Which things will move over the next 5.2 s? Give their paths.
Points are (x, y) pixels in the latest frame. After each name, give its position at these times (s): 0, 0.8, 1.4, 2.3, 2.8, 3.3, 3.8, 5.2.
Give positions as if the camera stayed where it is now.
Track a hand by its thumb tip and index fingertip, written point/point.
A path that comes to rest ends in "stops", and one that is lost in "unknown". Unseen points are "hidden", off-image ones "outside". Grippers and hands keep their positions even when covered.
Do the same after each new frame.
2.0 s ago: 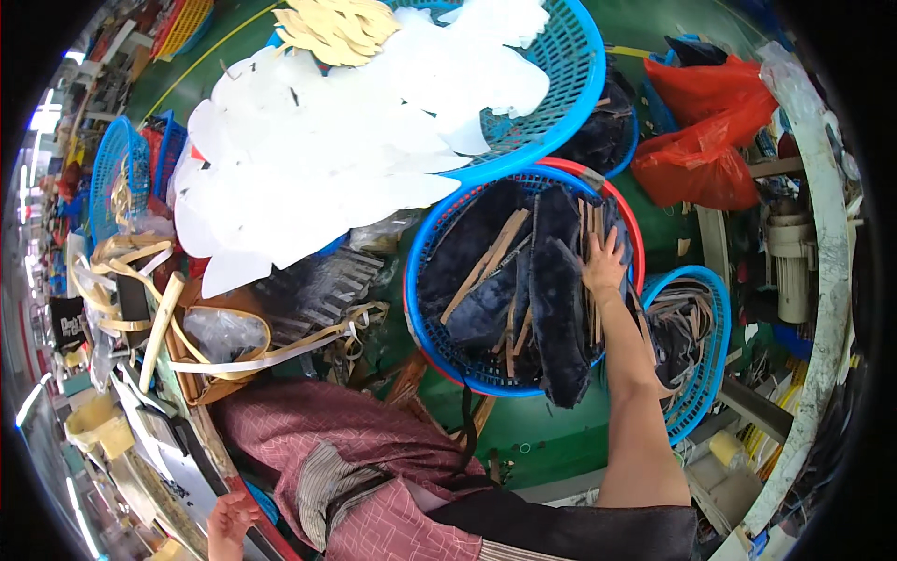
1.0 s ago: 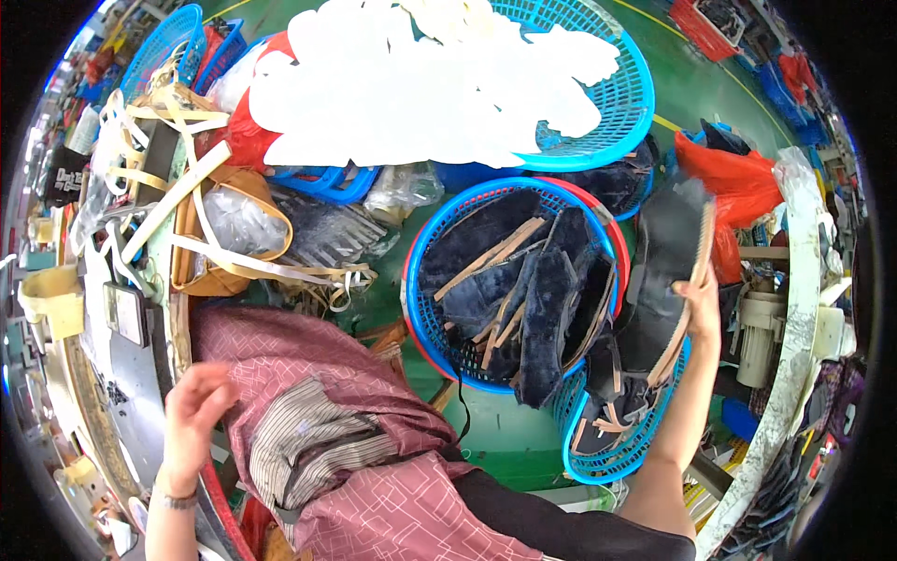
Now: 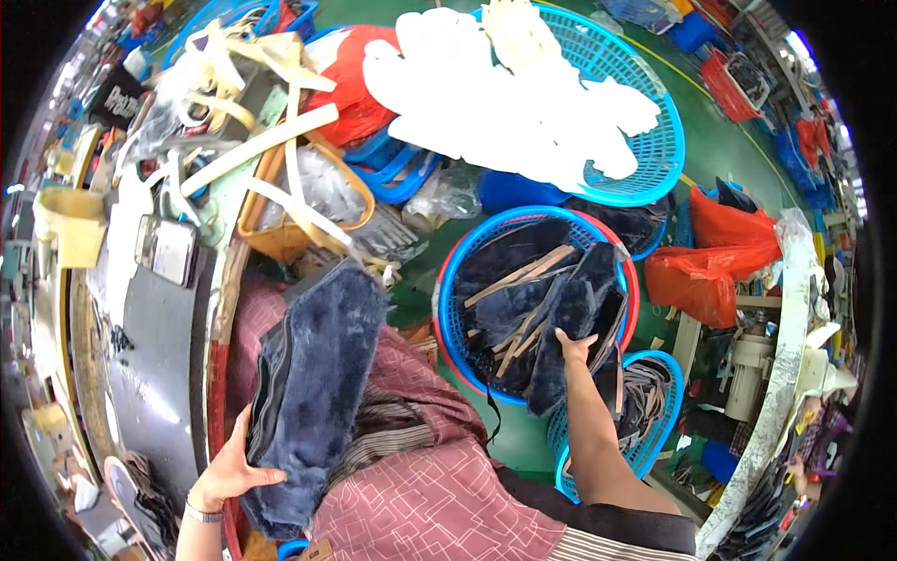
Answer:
stack of dark fur-lined boot panels: (311, 393) (253, 403) (230, 440) (242, 432) (249, 458) (251, 466) (251, 464) (265, 466)
stack of dark fur-lined boot panels: (572, 323) (221, 497) (264, 540) hidden hidden hidden hidden hidden
blue-tipped marking pen: hidden hidden hidden hidden (247, 448) (264, 459) (246, 447) (248, 435)
left hand: (286, 483)/(249, 407) (252, 466)/(243, 424) (225, 470)/(246, 449) (267, 512)/(218, 475) (271, 490)/(242, 471) (275, 489)/(245, 471) (279, 495)/(251, 473) (299, 506)/(272, 483)
right hand: (553, 330)/(600, 330) (257, 430)/(249, 386) (254, 517)/(240, 518) (91, 427)/(97, 421) (255, 461)/(247, 461) (272, 463)/(257, 464) (251, 453)/(245, 451) (259, 448)/(250, 446)

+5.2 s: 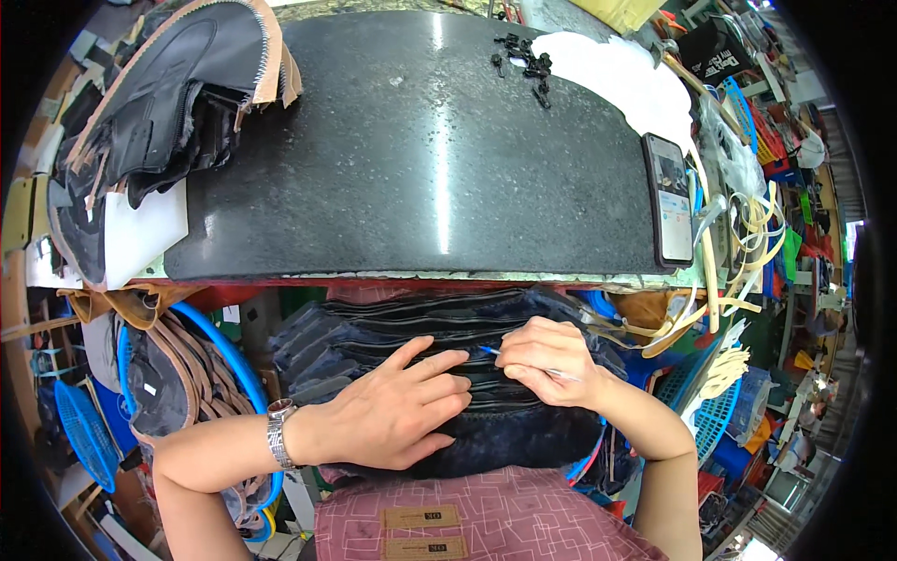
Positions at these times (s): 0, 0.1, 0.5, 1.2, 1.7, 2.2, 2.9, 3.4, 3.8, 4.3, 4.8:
stack of dark fur-lined boot panels: (474, 381) (474, 381) (478, 379) (486, 380) (471, 383) (472, 390) (481, 405) (480, 396) (493, 393) (507, 446) (448, 351)
blue-tipped marking pen: (527, 363) (516, 361) (530, 346) (522, 347) (497, 330) (489, 326) (483, 333) (501, 317) outside outside outside
left hand: (445, 443)/(467, 405) (445, 441)/(466, 403) (457, 432)/(466, 389) (471, 415)/(472, 351) (473, 413)/(443, 348) (475, 416)/(446, 348) (459, 463)/(462, 398) (453, 442)/(459, 360) (451, 440)/(467, 328) (438, 485)/(509, 445) (445, 447)/(482, 428)
right hand: (502, 372)/(503, 361) (496, 370)/(496, 360) (511, 350)/(510, 342) (503, 347)/(504, 341) (481, 334)/(482, 327) (484, 336)/(484, 328) (474, 345)/(473, 337) (506, 326)/(500, 320) outside (458, 371)/(444, 367) (482, 397)/(464, 314)

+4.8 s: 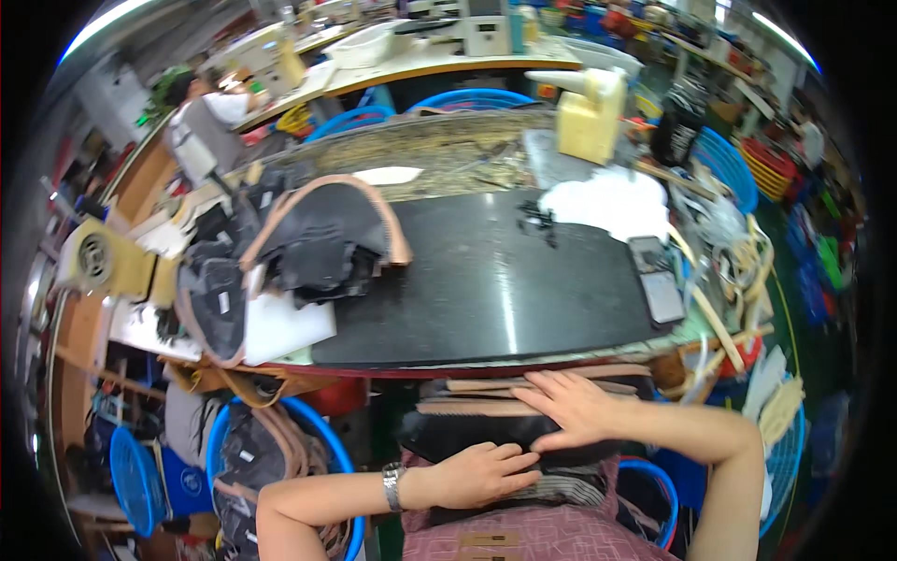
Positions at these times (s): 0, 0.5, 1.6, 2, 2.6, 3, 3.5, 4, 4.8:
black boot vamp with tan trim: (329, 231) (326, 222) (453, 285) (446, 289) (436, 288) (443, 285) (442, 286) (441, 284) (440, 272)
small black zipper slider: hidden hidden hidden hidden hidden (549, 259) (512, 289) (507, 308) hidden
left hand: (510, 482)/(535, 460) (356, 238)/(363, 217) (454, 295)/(451, 300) (454, 298)/(457, 291) (482, 333)/(486, 319) (491, 322)/(495, 313) (495, 315)/(494, 309) (499, 309)/(499, 307) (480, 309)/(482, 312)
right hand: (537, 446)/(519, 388) (516, 409)/(491, 362) (511, 311)/(505, 289) (493, 324)/(491, 306) (524, 281)/(533, 272) (552, 263)/(553, 256) (505, 299)/(504, 270) (500, 322)/(501, 280) (592, 321)/(595, 319)

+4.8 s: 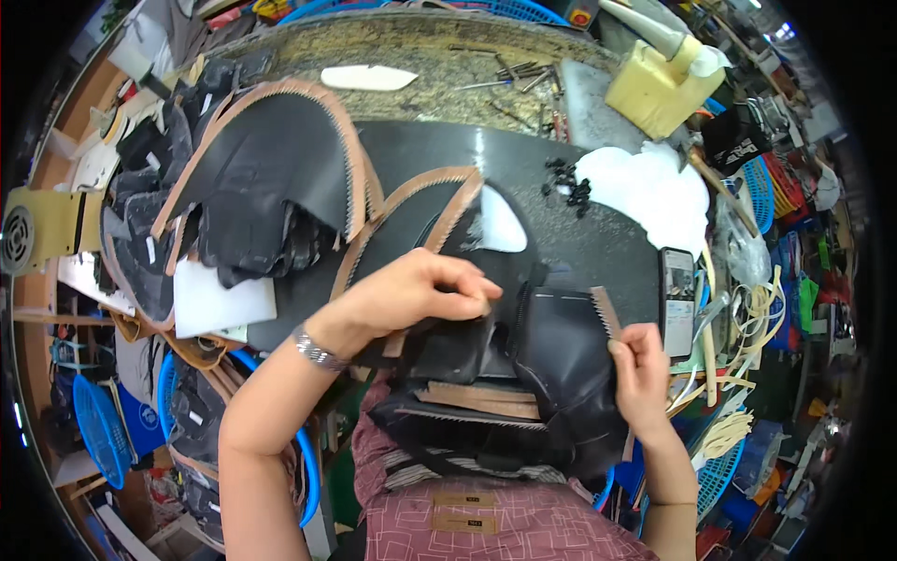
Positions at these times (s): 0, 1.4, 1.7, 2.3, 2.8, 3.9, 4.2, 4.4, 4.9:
black boot vamp with tan trim: (428, 245) (433, 258) (433, 259) (440, 259) (438, 257) (481, 275) (332, 23) (355, 61) (340, 60)
long black boot panel with tan trim: (568, 365) (553, 411) (554, 413) (561, 420) (562, 423) (616, 389) (541, 42) (493, 83) (486, 86)
black boot vamp with tan trim: (266, 168) (266, 168) (266, 168) (266, 168) (266, 168) (266, 168) (266, 168) (266, 168) (437, 226)
left hand: (478, 316)/(479, 317) (498, 305)/(496, 308) (499, 308)/(494, 309) (494, 301)/(488, 305) (500, 306)/(491, 303) (441, 231)/(415, 220) (250, 10)/(239, 1) (315, 196)/(358, 139) (489, 296)/(508, 273)
right hand: (606, 351)/(611, 350) (508, 347)/(523, 338) (508, 342)/(522, 333) (505, 349)/(501, 331) (511, 347)/(508, 331) (645, 369)/(653, 336) outside (438, 33)/(442, 11) (527, 243)/(499, 237)

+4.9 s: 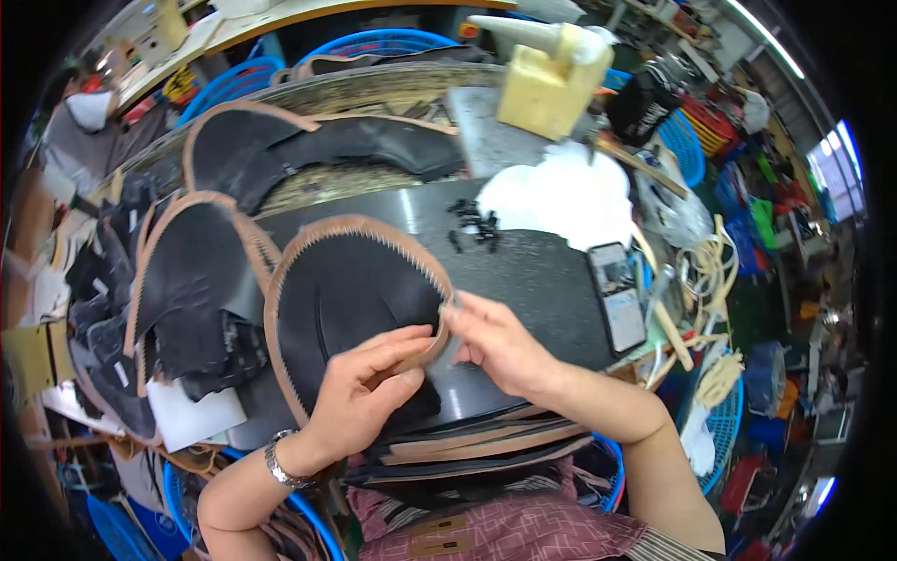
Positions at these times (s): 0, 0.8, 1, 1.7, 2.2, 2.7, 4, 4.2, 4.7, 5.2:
black boot vamp with tan trim: (357, 309) (380, 337) (382, 329) (370, 341) (368, 339) (368, 339) (368, 331) (366, 333) (370, 337) (386, 340)
small black zipper slider: hidden (458, 240) (458, 240) (458, 240) (453, 247) (465, 359) (455, 378) (446, 389) hidden hidden
long black boot panel with tan trim: hidden hidden hidden hidden hidden hidden (416, 463) (525, 394) (510, 396) (509, 408)
left hand: (413, 368)/(427, 341) (404, 344)/(402, 345) (426, 363)/(456, 336) (447, 385)/(441, 375) (447, 384)/(440, 377) (449, 380)/(441, 374) (446, 374)/(446, 373) (443, 381)/(447, 377) (463, 397)/(457, 393) (479, 404)/(480, 397)
right hand: (438, 309)/(414, 305) (454, 380)/(450, 355) (455, 377)/(451, 364) (492, 271)/(501, 259) (458, 254)/(466, 245) (475, 355)/(467, 306) (459, 472)/(453, 459) (533, 365)/(538, 350) (503, 361)/(503, 327) (483, 367)/(486, 342)

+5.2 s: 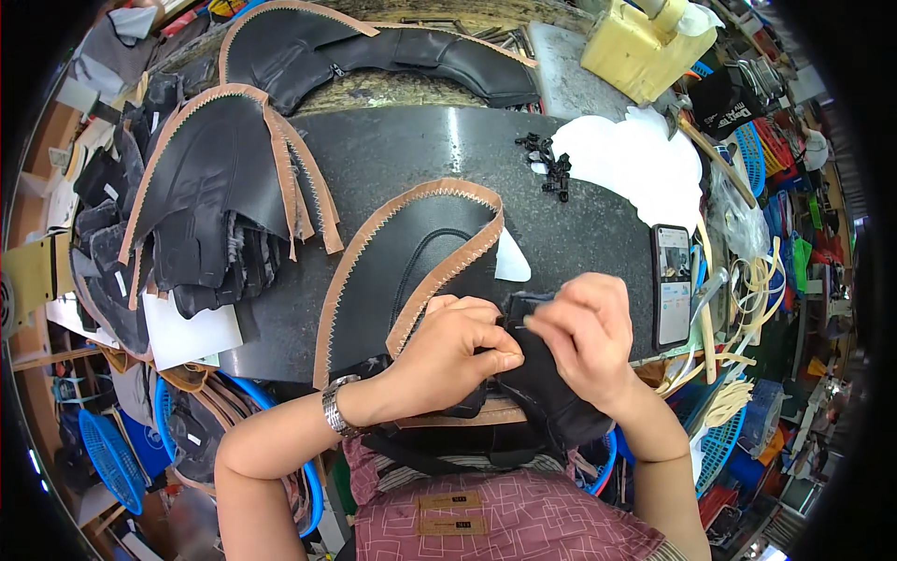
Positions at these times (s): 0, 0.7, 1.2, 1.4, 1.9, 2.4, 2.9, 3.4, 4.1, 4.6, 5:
small black zipper slider: hidden (487, 337) (490, 351) (503, 342) (497, 347) (492, 353) (493, 348) (494, 346) (488, 360) (491, 347) (490, 349)
long black boot panel with tan trim: (549, 381) (551, 399) (553, 405) (553, 404) (543, 411) stops
left hand: (512, 367)/(514, 359) (495, 317)/(492, 324) (500, 328)/(494, 330) (501, 333)/(489, 333) (506, 331)/(485, 333) (503, 326)/(486, 327) (496, 333)/(491, 325) stops
right hand: (528, 326)/(541, 298) (524, 364)/(537, 352) (512, 367)/(521, 352) (513, 359)/(524, 349) (516, 361)/(516, 345) (502, 378)/(496, 364) (504, 359)/(503, 348) (506, 358)/(501, 350) (503, 370)/(499, 363) (502, 349)/(501, 343) (501, 353)/(500, 349)

